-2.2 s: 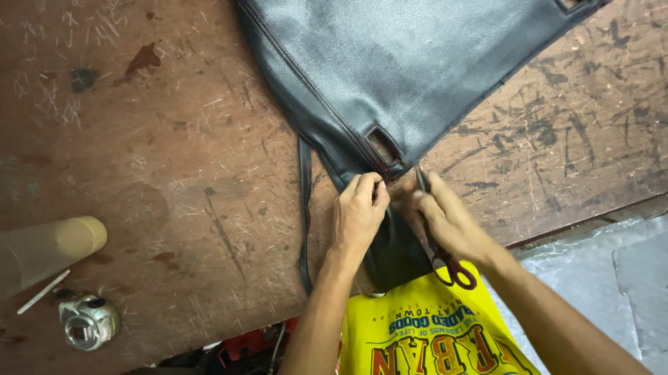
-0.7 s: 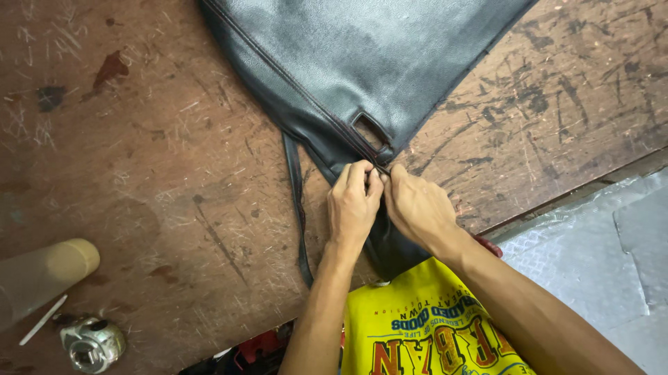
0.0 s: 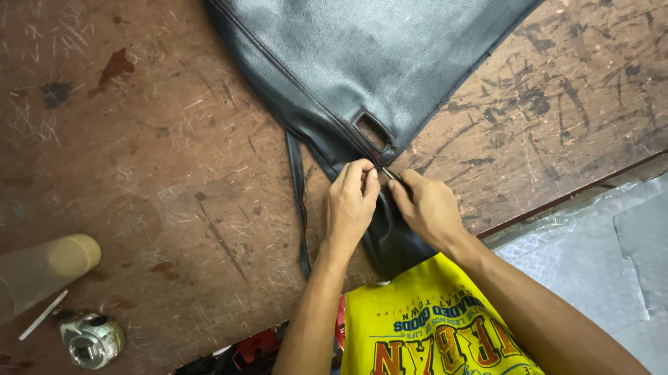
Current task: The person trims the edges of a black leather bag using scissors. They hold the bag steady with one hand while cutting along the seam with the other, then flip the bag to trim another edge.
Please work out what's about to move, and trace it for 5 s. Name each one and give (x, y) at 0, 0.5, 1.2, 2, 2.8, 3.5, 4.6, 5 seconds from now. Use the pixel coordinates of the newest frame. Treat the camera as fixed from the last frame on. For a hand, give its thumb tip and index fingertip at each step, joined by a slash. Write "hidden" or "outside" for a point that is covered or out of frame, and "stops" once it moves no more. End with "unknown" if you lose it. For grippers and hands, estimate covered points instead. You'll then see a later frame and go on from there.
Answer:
red-handled scissors: (428, 205) (418, 206) (431, 192) (437, 211) (430, 217) (440, 219) (442, 194) (448, 210)
left hand: (373, 172)/(369, 165) (373, 174)/(368, 167) (380, 176)/(373, 168) (374, 176)/(371, 168) (373, 178)/(369, 172) (369, 179)/(365, 172) (385, 185)/(380, 184) (385, 183)/(381, 179)
right hand: (391, 183)/(405, 189) (382, 177)/(386, 182) (388, 172)/(396, 173) (395, 183)/(404, 172) (387, 187)/(398, 190) (394, 181)/(405, 189) (395, 177)/(404, 176) (398, 188)/(415, 178)

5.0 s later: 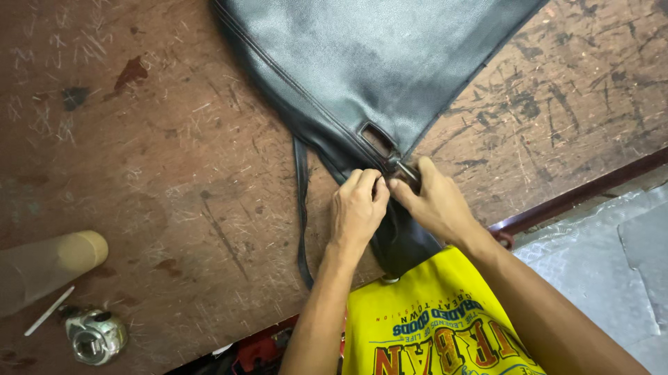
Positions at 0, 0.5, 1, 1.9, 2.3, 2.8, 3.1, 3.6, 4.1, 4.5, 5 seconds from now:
red-handled scissors: (444, 203) (441, 216) (439, 216) (443, 217) (446, 215) (443, 215) (443, 216) (428, 213) (448, 199) (455, 220) (452, 227)
left hand: (383, 177)/(379, 173) (382, 179)/(378, 176) (382, 180)/(378, 177) (382, 180)/(380, 177) (383, 181)/(381, 179) (383, 182)/(380, 180) (379, 184)/(378, 177) (392, 187)/(385, 181) (395, 184)/(389, 188) (393, 180)/(391, 180) (391, 187)/(388, 183)
right hand: (395, 182)/(412, 173) (396, 186)/(409, 188) (395, 188)/(405, 188) (396, 189)/(406, 189) (396, 187)/(406, 186) (392, 185)/(405, 187) (394, 188)/(408, 191) (396, 185)/(399, 194) (408, 177)/(418, 176) (412, 188)/(420, 177) (405, 199)/(407, 190)

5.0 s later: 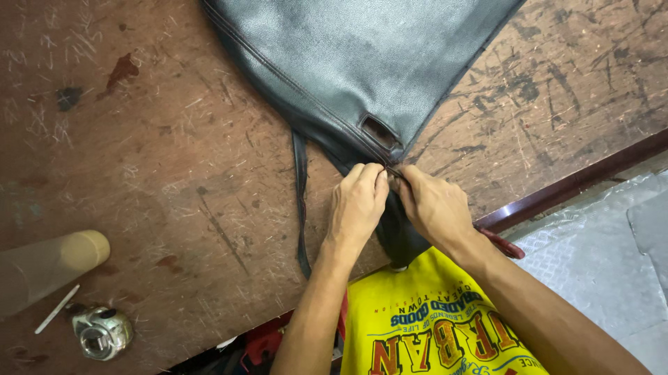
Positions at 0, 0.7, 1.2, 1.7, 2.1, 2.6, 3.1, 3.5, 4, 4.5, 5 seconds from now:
black leather bag: (361, 63) (361, 55) (366, 51) (371, 38) (373, 41) (373, 50) (369, 58) (371, 58) (377, 51) stops
red-handled scissors: (448, 211) (453, 209) (433, 198) (459, 179) (452, 178) (460, 191) (456, 214) (458, 220) (461, 212) (458, 213) (473, 195)
left hand: (384, 173)/(381, 169) (381, 174)/(381, 167) (392, 172)/(385, 168) (400, 161)/(392, 161) (402, 159)/(394, 161) (397, 167)/(395, 165) (396, 173)/(393, 168) (398, 176)/(393, 176) (393, 177)/(392, 177) (419, 176)/(394, 160) (395, 173)/(392, 171)
right hand: (400, 185)/(401, 176) (405, 173)/(416, 177) (394, 168)/(399, 177) (407, 156)/(410, 168) (404, 153)/(409, 158) (409, 165)/(415, 172) (411, 184)/(415, 182) (404, 182)/(417, 185) (408, 178)/(417, 180) (414, 187)/(411, 173) (436, 161)/(436, 153)

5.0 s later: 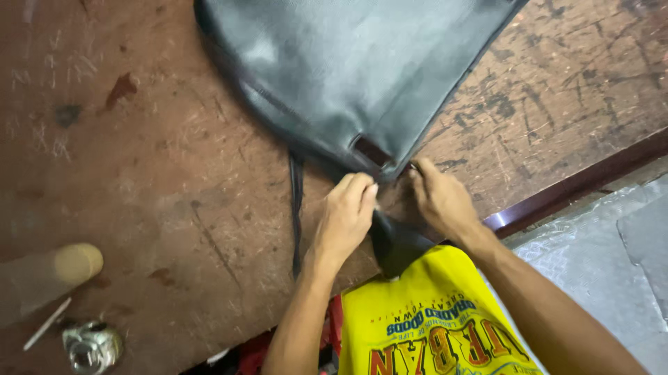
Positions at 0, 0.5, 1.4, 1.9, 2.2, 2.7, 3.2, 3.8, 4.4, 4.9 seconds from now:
red-handled scissors: (449, 208) (422, 215) (435, 227) (434, 225) (436, 226) (433, 225) (425, 223) (422, 214) (443, 229) (438, 229)
right hand: (413, 176)/(414, 168) (381, 185)/(384, 195) (392, 197)/(402, 189) (391, 196)/(398, 194) (389, 200)/(396, 197) (386, 198)/(393, 196) (387, 196)/(392, 190) (384, 185)/(385, 187) (394, 205)/(396, 204) (386, 201)/(396, 201)

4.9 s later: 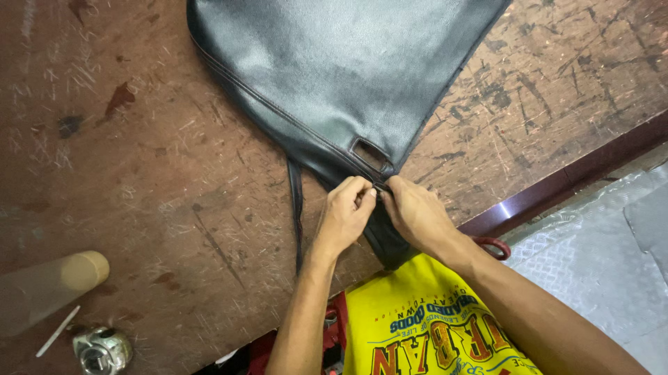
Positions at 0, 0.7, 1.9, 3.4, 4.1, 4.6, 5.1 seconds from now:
red-handled scissors: (436, 220) (436, 219) (434, 218) (466, 227) (449, 218) (441, 215) (436, 216)
left hand: (373, 190)/(370, 190) (366, 189)/(364, 190) (367, 190)/(366, 192) (379, 184)/(377, 176) (374, 192)/(372, 184) (378, 195)/(376, 187) (368, 194)/(366, 188)
right hand: (383, 195)/(394, 194) (386, 192)/(397, 192) (387, 188)/(392, 190) (423, 196)/(423, 201) (395, 195)/(400, 193) (388, 186)/(392, 182) (385, 187)/(388, 185)

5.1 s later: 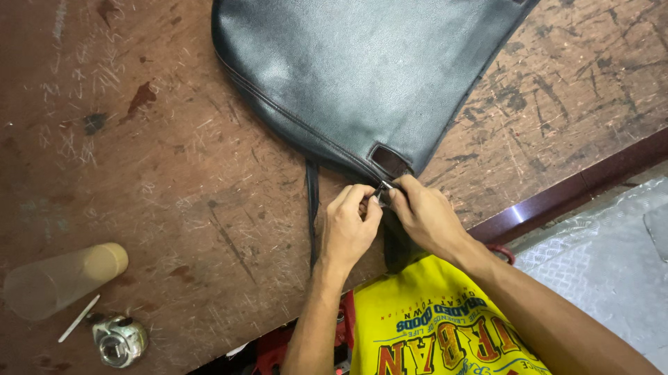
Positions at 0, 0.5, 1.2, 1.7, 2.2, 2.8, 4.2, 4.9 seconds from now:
black leather bag: (360, 79) (362, 80) (361, 82) (359, 82) (358, 82) (357, 80) (365, 64) (356, 77)
red-handled scissors: (443, 221) (446, 225) (445, 228) (445, 224) (443, 222) (426, 223) (473, 199) (437, 215)
left hand: (376, 198)/(374, 192) (378, 200)/(376, 192) (366, 198)/(365, 193) (373, 205)/(370, 196) (374, 208)/(373, 198) (368, 209)/(366, 203) (356, 177)/(356, 171) (364, 193)/(363, 185)
right hand: (392, 192)/(396, 189) (395, 202)/(398, 198) (389, 206)/(396, 204) (392, 202)/(396, 205) (387, 200)/(393, 206) (375, 196)/(379, 197) (408, 195)/(404, 183) (382, 196)/(392, 200)

